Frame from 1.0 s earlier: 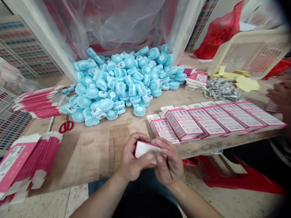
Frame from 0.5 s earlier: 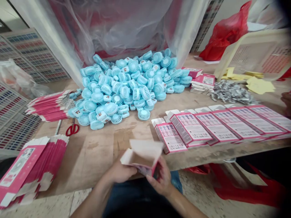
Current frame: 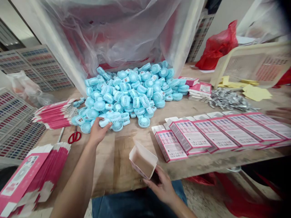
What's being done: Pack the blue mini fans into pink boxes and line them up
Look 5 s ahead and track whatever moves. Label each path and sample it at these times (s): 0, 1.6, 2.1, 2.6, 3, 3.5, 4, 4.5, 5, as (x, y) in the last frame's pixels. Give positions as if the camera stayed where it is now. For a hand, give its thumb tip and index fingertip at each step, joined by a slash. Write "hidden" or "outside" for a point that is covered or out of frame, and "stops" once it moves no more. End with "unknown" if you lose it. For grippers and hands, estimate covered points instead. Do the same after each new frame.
pink fan box: (144, 162) (161, 144) stops
pink fan box: hidden (20, 178) (57, 157) (145, 163) (152, 168) (146, 163) (139, 165) (140, 162) (140, 161)
blue mini fan: (101, 131) (101, 131) (101, 131) (101, 131) (101, 131) (101, 131) (101, 131) (101, 131) (110, 147)
left hand: (111, 123)/(105, 119) (78, 145)/(68, 138) (77, 155)/(69, 135) (147, 171)/(140, 145) (142, 162)/(153, 149) (151, 162)/(147, 155) unknown

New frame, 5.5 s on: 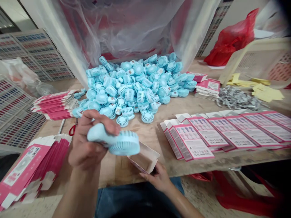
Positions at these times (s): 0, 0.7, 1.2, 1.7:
blue mini fan: (116, 140) (147, 160) (140, 159) hidden
left hand: (106, 138)/(103, 116) (144, 180)/(161, 185) unknown

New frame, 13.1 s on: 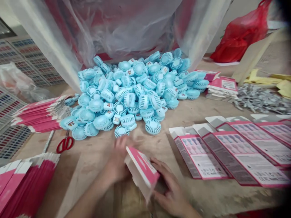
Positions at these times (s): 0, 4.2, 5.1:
pink fan box: (142, 173) (207, 153) (207, 153)
pink fan box: hidden (162, 184) (172, 180)
right hand: (151, 194)/(152, 166) (189, 176)/(187, 164) (188, 187)/(184, 182)

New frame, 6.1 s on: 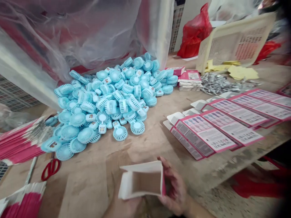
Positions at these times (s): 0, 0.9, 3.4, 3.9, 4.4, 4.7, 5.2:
pink fan box: (143, 180) (147, 169) (180, 138) stops
pink fan box: hidden hidden (128, 187) (135, 203) (142, 187) (151, 197) (144, 186)
blue mini fan: (120, 131) (102, 133) hidden hidden hidden hidden hidden
right hand: (159, 198)/(160, 176) (149, 193)/(146, 168) unknown

